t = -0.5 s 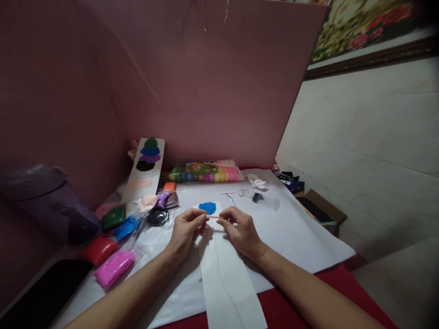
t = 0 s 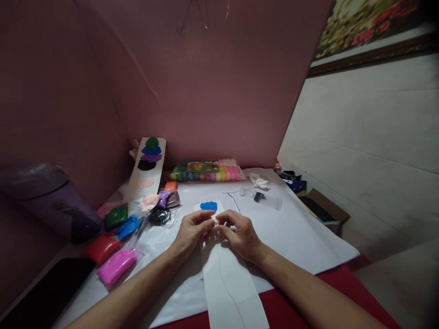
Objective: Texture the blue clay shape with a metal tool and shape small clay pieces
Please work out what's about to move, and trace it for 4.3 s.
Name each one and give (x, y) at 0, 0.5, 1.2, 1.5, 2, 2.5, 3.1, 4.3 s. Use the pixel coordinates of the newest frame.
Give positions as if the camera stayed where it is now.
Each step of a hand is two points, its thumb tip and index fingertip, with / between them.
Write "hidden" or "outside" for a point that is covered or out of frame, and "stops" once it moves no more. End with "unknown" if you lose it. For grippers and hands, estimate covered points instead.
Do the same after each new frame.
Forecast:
left hand: (216, 221)/(216, 215) (216, 218)/(216, 219) (218, 222)/(216, 223) (218, 221)/(217, 222) (211, 214)/(210, 213) (219, 222)/(218, 223) (217, 220)/(217, 220) (219, 222)/(218, 224)
right hand: (220, 226)/(217, 222) (219, 223)/(218, 224) (219, 225)/(217, 228) (220, 223)/(218, 226) (223, 216)/(224, 218) (218, 226)/(217, 223) stops

